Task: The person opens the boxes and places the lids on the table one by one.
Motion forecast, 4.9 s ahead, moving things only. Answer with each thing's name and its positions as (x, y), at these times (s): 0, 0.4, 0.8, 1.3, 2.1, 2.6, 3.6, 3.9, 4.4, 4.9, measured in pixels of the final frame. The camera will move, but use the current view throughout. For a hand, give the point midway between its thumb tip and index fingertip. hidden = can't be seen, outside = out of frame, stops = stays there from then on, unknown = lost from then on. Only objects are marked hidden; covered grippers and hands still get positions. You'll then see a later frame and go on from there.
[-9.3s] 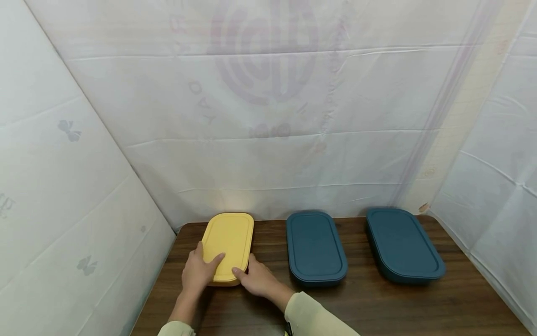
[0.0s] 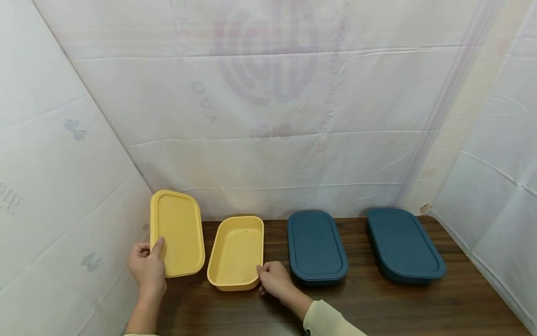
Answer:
yellow lid: (178, 233) (177, 236) (176, 237) (177, 237) (184, 242) (192, 239) (198, 242) (198, 243) (192, 252) (190, 256)
left hand: (150, 244) (150, 246) (150, 247) (153, 247) (169, 249) (179, 252) (195, 254) (196, 257) (198, 259) (199, 263)

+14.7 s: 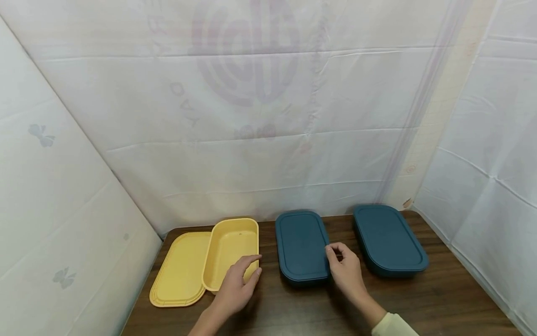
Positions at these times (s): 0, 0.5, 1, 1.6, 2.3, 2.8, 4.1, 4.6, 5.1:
left hand: (256, 264) (263, 267) (265, 267) (268, 267) (278, 270) (283, 273) (280, 264) stops

